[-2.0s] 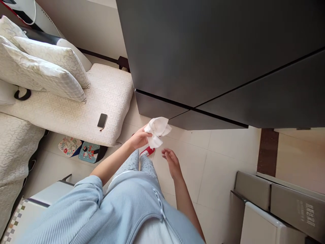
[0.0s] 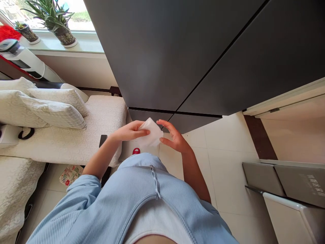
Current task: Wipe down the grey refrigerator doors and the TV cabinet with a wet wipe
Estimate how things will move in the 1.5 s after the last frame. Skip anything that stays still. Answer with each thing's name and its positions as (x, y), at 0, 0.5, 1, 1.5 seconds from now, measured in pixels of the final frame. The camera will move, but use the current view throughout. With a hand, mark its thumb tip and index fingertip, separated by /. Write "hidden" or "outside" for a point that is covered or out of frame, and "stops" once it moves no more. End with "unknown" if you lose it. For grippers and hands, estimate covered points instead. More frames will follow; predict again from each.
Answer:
white wet wipe: (151, 133) (157, 135) (153, 134) (157, 150)
left hand: (151, 132)/(150, 134) (144, 121)/(143, 120) (151, 138)/(149, 126) (152, 151)/(151, 151)
right hand: (159, 138)/(157, 125) (163, 136)/(161, 134) (159, 139)/(156, 133) (161, 148)/(162, 139)

